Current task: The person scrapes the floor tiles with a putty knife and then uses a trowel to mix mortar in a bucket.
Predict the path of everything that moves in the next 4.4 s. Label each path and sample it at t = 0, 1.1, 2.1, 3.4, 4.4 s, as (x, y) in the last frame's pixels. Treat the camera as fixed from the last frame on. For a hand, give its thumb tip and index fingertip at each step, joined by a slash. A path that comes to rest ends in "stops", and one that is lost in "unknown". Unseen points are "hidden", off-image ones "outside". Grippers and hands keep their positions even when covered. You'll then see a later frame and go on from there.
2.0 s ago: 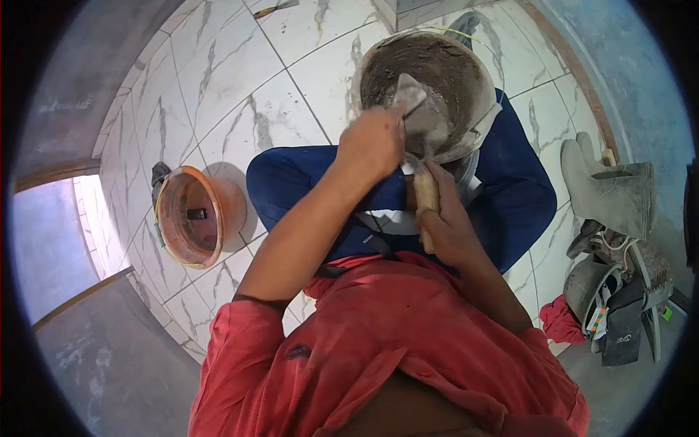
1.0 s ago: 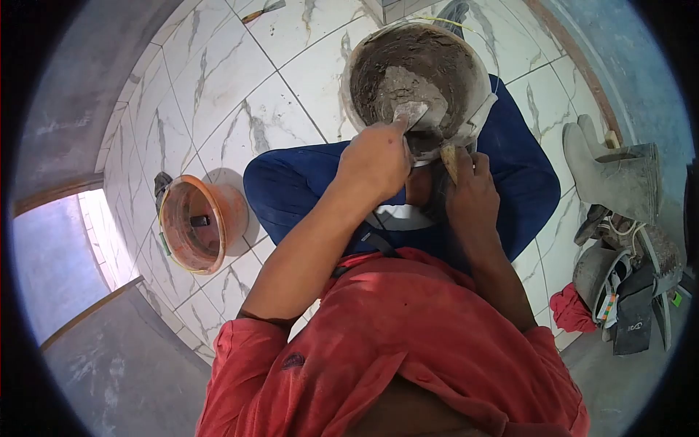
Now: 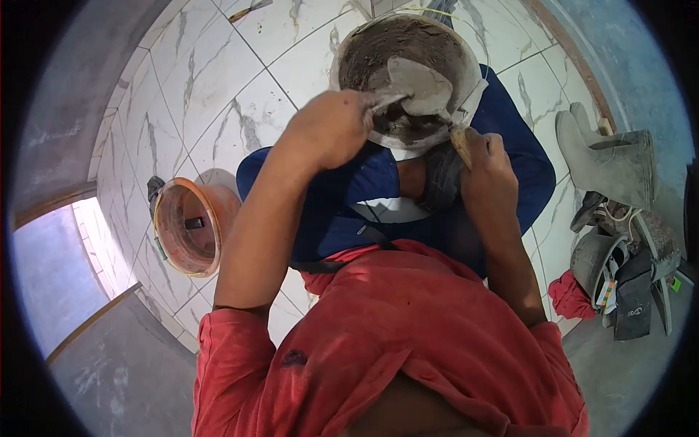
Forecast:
metal putty knife: (377, 104) (362, 89) (354, 94) (324, 89) (362, 130)
wooden-handled trowel: (442, 110) (463, 127) (454, 97) (418, 95) (459, 88)
pale orange bucket of mortar: (406, 82) (406, 82) (406, 82) (398, 81) (419, 106)
left hand: (366, 117)/(374, 103) (360, 108)/(349, 92) (344, 111)/(343, 108) (352, 100)/(339, 93) (399, 154)/(380, 127)
right hand: (473, 161)/(472, 135) (474, 190)/(474, 160) (472, 154)/(470, 131) (444, 106)/(447, 97) (488, 120)/(484, 101)

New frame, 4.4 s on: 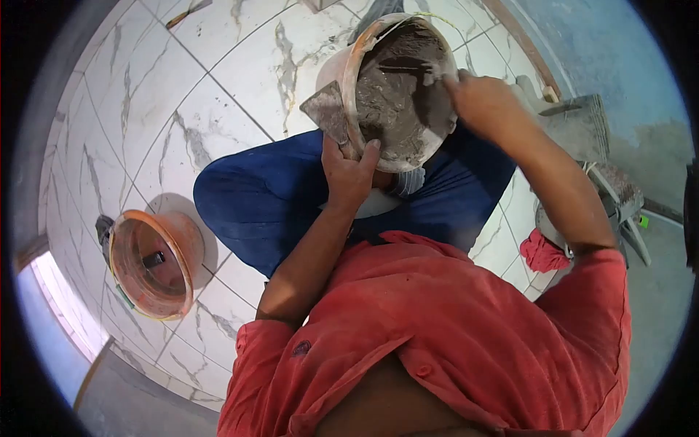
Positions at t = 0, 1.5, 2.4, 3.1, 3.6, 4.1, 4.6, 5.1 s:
metal putty knife: (333, 122) (334, 136) (345, 137) (341, 136) (340, 132) (335, 126) (347, 124) (341, 121)
wooden-handled trowel: (428, 71) (424, 101) (431, 103) (426, 102) (431, 105) (433, 94) (433, 93) (431, 73)
pale orange bucket of mortar: (389, 92) (386, 98) (384, 100) (382, 101) (380, 103) (377, 101) stops
left hand: (376, 143)/(351, 117) (372, 155)/(346, 128) (375, 158)/(352, 132) (374, 157)/(351, 130) (370, 155)/(345, 130) (371, 148)/(344, 120) stops
right hand: (460, 100)/(453, 82) (450, 114)/(451, 112) (470, 113)/(456, 108) (446, 107)/(444, 102) (464, 106)/(472, 104) (459, 88)/(462, 81) (465, 85)/(464, 76) (460, 67)/(469, 57)

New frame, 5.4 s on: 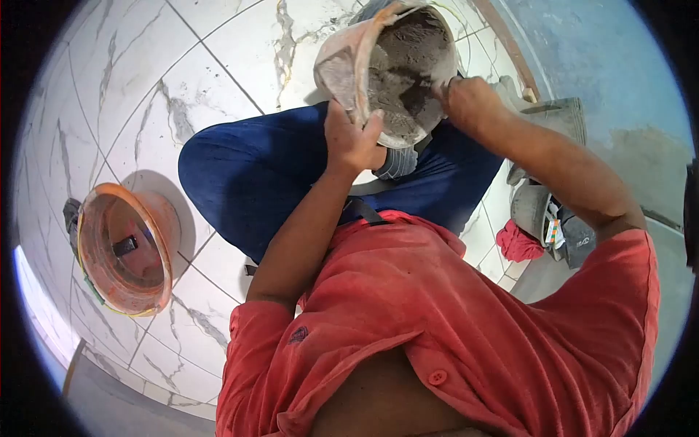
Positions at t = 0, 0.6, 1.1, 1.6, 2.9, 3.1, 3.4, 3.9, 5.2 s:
metal putty knife: (343, 87) (340, 90) (326, 86) (334, 93) (331, 97) (336, 105) (337, 104) (311, 92) (320, 88)
wooden-handled trowel: (428, 84) (417, 103) (411, 61) (434, 53) (436, 90) (426, 74) (410, 113) (391, 115) (439, 92)
left hand: (380, 116)/(355, 91) (378, 117)/(349, 87) (367, 113)/(340, 87) (373, 122)/(345, 91) (372, 123)/(345, 93) (373, 130)/(345, 100) (374, 128)/(349, 98) (359, 115)/(332, 90) (359, 117)/(338, 91)
right hand: (452, 97)/(450, 91) (441, 122)/(431, 104) (434, 94)/(422, 69) (450, 92)/(441, 63) (463, 106)/(451, 93) (445, 103)/(438, 90) (438, 138)/(421, 114) (401, 133)/(385, 118) (464, 97)/(455, 91)

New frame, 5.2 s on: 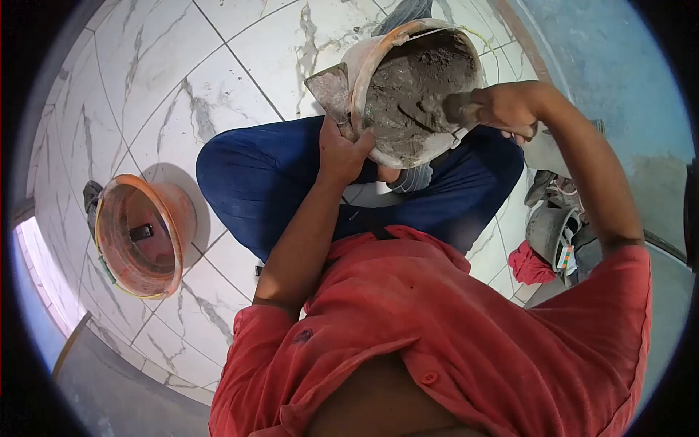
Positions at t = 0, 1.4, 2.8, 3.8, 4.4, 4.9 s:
metal putty knife: (335, 101) (350, 107) (356, 105) (362, 98) (373, 101) (365, 101)
wooden-handled trowel: (453, 110) (440, 95) (458, 89) (452, 102) (439, 115) (429, 108)
pale orange bucket of mortar: (413, 92) (404, 94) (399, 96) (393, 97) stops
left hand: (372, 132)/(353, 104) (382, 137)/(365, 106) (382, 135)/(361, 103) (385, 130)/(365, 107) (391, 134)/(372, 107) (388, 132)/(367, 105)
right hand: (478, 117)/(471, 110) (467, 100)/(470, 98) (487, 95)/(476, 89) (483, 107)/(479, 95) (462, 123)/(464, 113) (475, 109)/(465, 104)

